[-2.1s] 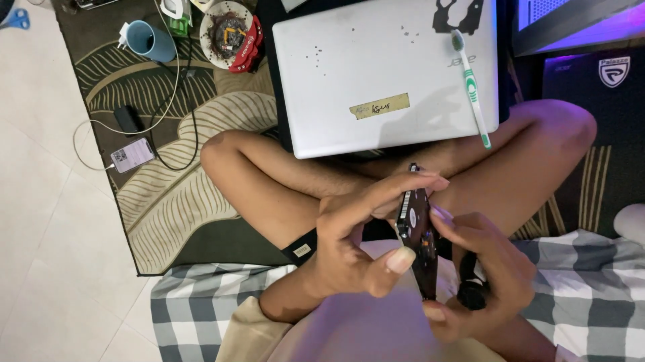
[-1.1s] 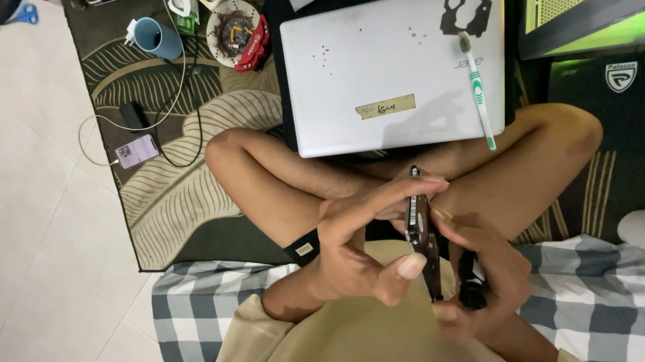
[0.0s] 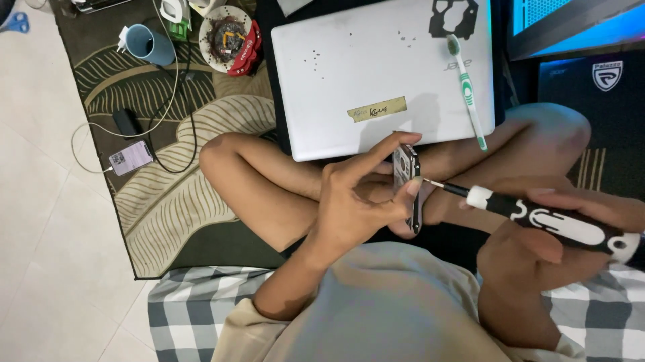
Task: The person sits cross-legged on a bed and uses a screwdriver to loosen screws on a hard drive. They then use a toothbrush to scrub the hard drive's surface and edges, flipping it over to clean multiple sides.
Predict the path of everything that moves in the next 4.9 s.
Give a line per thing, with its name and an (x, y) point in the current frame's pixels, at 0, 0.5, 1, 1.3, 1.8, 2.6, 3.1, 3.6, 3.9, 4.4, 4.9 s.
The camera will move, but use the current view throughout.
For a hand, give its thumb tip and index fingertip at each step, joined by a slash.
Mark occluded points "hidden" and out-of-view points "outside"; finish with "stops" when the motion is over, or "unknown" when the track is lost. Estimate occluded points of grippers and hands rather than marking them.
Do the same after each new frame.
2.5-inch hard drive: (407, 187) (409, 187) (401, 180) (349, 195) (305, 175) (211, 156) (252, 198) (256, 193) (255, 193) (230, 168) (286, 129)
black and white screwdriver: (544, 219) (536, 214) (513, 190) (442, 168) (334, 205) (261, 168) (277, 217) (282, 213) (281, 214) (277, 188) (340, 155)
small metal screwdriver bit: (433, 182) (430, 173) (421, 177) hidden hidden hidden outside outside stops
small metal screwdriver bit: hidden hidden hidden hidden outside outside outside outside outside (370, 74) (408, 191)
left hand: (415, 179)/(416, 138) (416, 183)/(420, 141) (410, 175)/(411, 139) (331, 174)/(360, 157) (277, 166)/(297, 140) (181, 161)/(199, 114) (232, 183)/(262, 177) (235, 173)/(264, 163) (231, 176)/(261, 162) (204, 160)/(229, 136) (251, 121)/(282, 77)
right hand: (584, 248)/(571, 218) (522, 214)/(538, 189) (517, 196)/(525, 174) (455, 169)/(461, 166) (345, 227)/(343, 198) (369, 199)/(372, 200) outside outside outside (375, 69)/(377, 61) (415, 193)/(422, 194)

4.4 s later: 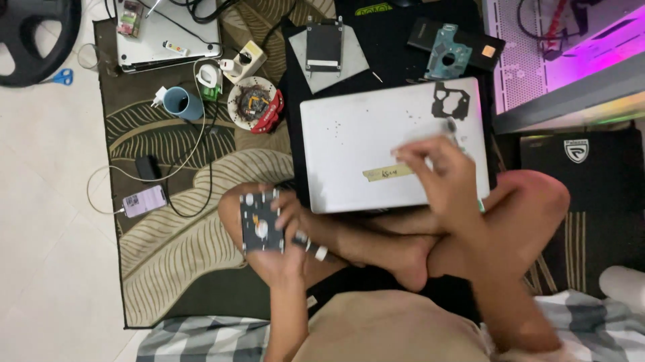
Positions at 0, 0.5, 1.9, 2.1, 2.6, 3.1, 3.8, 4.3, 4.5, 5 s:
2.5-inch hard drive: (262, 221) (324, 194) (373, 231) (410, 232) (458, 237) (473, 246) (475, 250) (462, 242) stops
black and white screwdriver: (302, 241) (369, 218) (451, 239) (483, 213) (495, 187) (510, 190) (512, 185) (616, 228) (626, 267) (589, 275)
small metal screwdriver bit: (394, 153) (431, 253) hidden hidden hidden hidden hidden (516, 232) (507, 245) (486, 235)
left hand: (239, 213)/(264, 193) (296, 186)/(326, 153) (362, 217)/(375, 192) (432, 259)/(416, 198) (482, 301)/(466, 202) (472, 283)/(473, 215) (476, 282)/(485, 213) (460, 263)/(471, 205) (458, 262)/(469, 203) (457, 267)/(468, 205)
right hand: (399, 150)/(401, 144) (438, 255)/(443, 256) (446, 256)/(422, 247) (458, 246)/(435, 222) (450, 244)/(454, 203) (473, 253)/(469, 214) (474, 249)/(473, 219) (546, 225)/(615, 218) (534, 239)/(522, 233) (510, 252)/(514, 234)

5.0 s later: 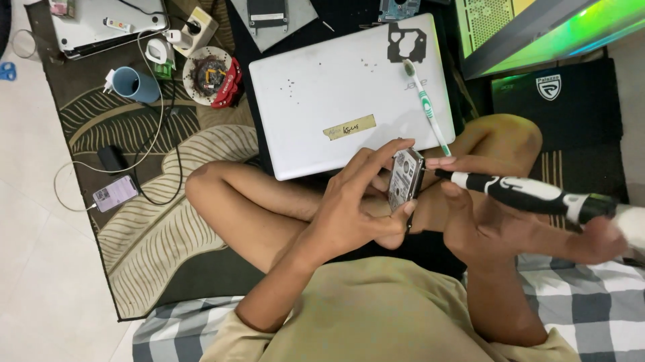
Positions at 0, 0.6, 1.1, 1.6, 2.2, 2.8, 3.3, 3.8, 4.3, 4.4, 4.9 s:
2.5-inch hard drive: (405, 183) (410, 183) (405, 173) (407, 172) (403, 170) (406, 171) (405, 185) (411, 195) (411, 193) (410, 194) (410, 207)
black and white screwdriver: (529, 194) (531, 181) (520, 173) (525, 184) (516, 188) (521, 187) (491, 143) (459, 142) (456, 143) (457, 142) (469, 151)
left hand: (407, 210)/(411, 143) (416, 211)/(413, 143) (417, 200)/(409, 142) (414, 199)/(411, 141) (413, 196)/(407, 139) (415, 200)/(410, 142) (410, 209)/(408, 148) (414, 227)/(416, 161) (417, 228)/(417, 158) (417, 234)/(417, 161) (410, 238)/(416, 183)
right hand: (450, 183)/(456, 165) (473, 179)/(553, 195) (467, 168)/(553, 181) (466, 169)/(559, 186) (474, 185)/(470, 176) (464, 170)/(562, 194) (454, 174)/(435, 146) (415, 204)/(407, 163) (418, 200)/(405, 169) (416, 203)/(405, 169) (413, 230)/(406, 175)

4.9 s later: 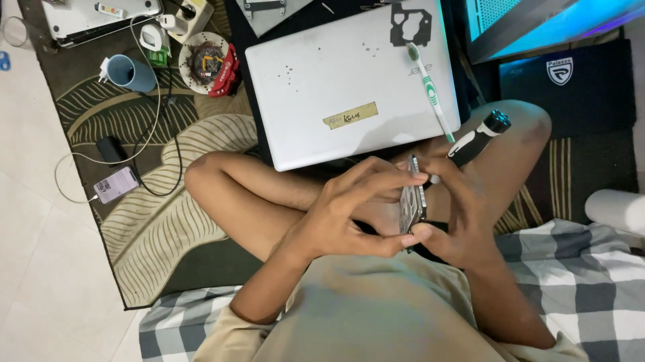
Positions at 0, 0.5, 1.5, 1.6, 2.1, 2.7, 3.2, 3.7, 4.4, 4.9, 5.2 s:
2.5-inch hard drive: (412, 201) (416, 206) (400, 183) (401, 182) (400, 182) (403, 170) (412, 171) (415, 171) (417, 177) (419, 221) (414, 225)
black and white screwdriver: (476, 142) (477, 145) (553, 218) (549, 220) (524, 212) (516, 216) (538, 206) (534, 233) (537, 277) (570, 188) (569, 181)
small metal screwdriver bit: hidden hidden (441, 182) (437, 182) (421, 176) (428, 169) (441, 178) (444, 187) (448, 211) (456, 194) (454, 195)
left hand: (412, 233)/(418, 176) (421, 237)/(417, 182) (413, 204)/(400, 147) (412, 203)/(400, 146) (411, 204)/(401, 147) (421, 192)/(405, 140) (428, 194)/(413, 145) (431, 192)/(416, 149) (431, 213)/(392, 141) (424, 246)/(414, 178) (418, 247)/(412, 182)
right hand: (415, 225)/(408, 167) (426, 232)/(426, 168) (479, 204)/(469, 174) (475, 209)/(460, 175) (451, 191)/(447, 178) (507, 258)/(481, 185) (484, 181)/(556, 192) (514, 219)/(481, 196) (551, 315)/(506, 236) (519, 206)/(551, 184) (525, 182)/(537, 165)

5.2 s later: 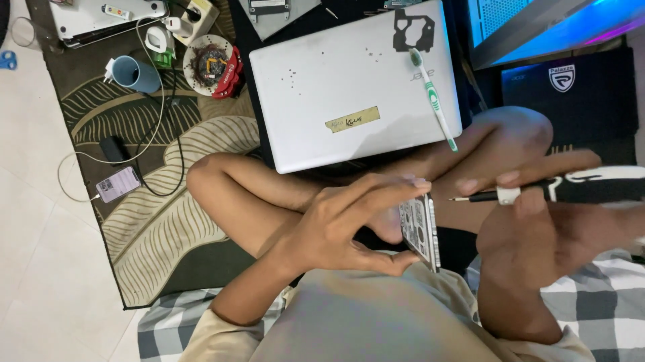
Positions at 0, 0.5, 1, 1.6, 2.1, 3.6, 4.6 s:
2.5-inch hard drive: (419, 228) (403, 215) (408, 222) (381, 166) (385, 134) (386, 141) (388, 140)
black and white screwdriver: (574, 187) (439, 199) (440, 223) (431, 207) (445, 168) (453, 172) (451, 168)
left hand: (423, 250)/(418, 185) (405, 248)/(397, 172) (408, 255)/(402, 179) (372, 162)/(384, 124) (368, 125)/(403, 116) (355, 154)/(411, 126) (353, 152)/(412, 126)
right hand: (530, 187)/(543, 170) (404, 265)/(412, 171) (408, 266)/(421, 180) (398, 204)/(398, 170) (421, 155)/(410, 144) (408, 218)/(421, 143) (397, 201)/(422, 143)

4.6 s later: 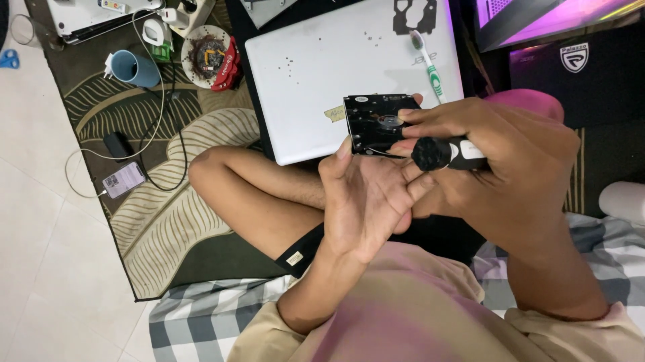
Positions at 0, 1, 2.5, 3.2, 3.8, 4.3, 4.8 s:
2.5-inch hard drive: (383, 125) (380, 146) (385, 160) (381, 191) (387, 200) (376, 200) (364, 174)
black and white screwdriver: (448, 153) (528, 163) (445, 157) (471, 195) (503, 216) (446, 183) (435, 170)
left hand: (347, 139)/(410, 110) (401, 193)/(353, 101) (375, 173)/(375, 173) (368, 198)/(368, 188) (383, 208)/(380, 194) (350, 193)/(368, 194) (361, 210)/(345, 173)
right hand: (391, 188)/(418, 126) (522, 157)/(483, 140) (392, 165)/(430, 183) (398, 179)/(421, 192) (409, 202)/(463, 223) (388, 186)/(426, 203) (374, 197)/(403, 179)

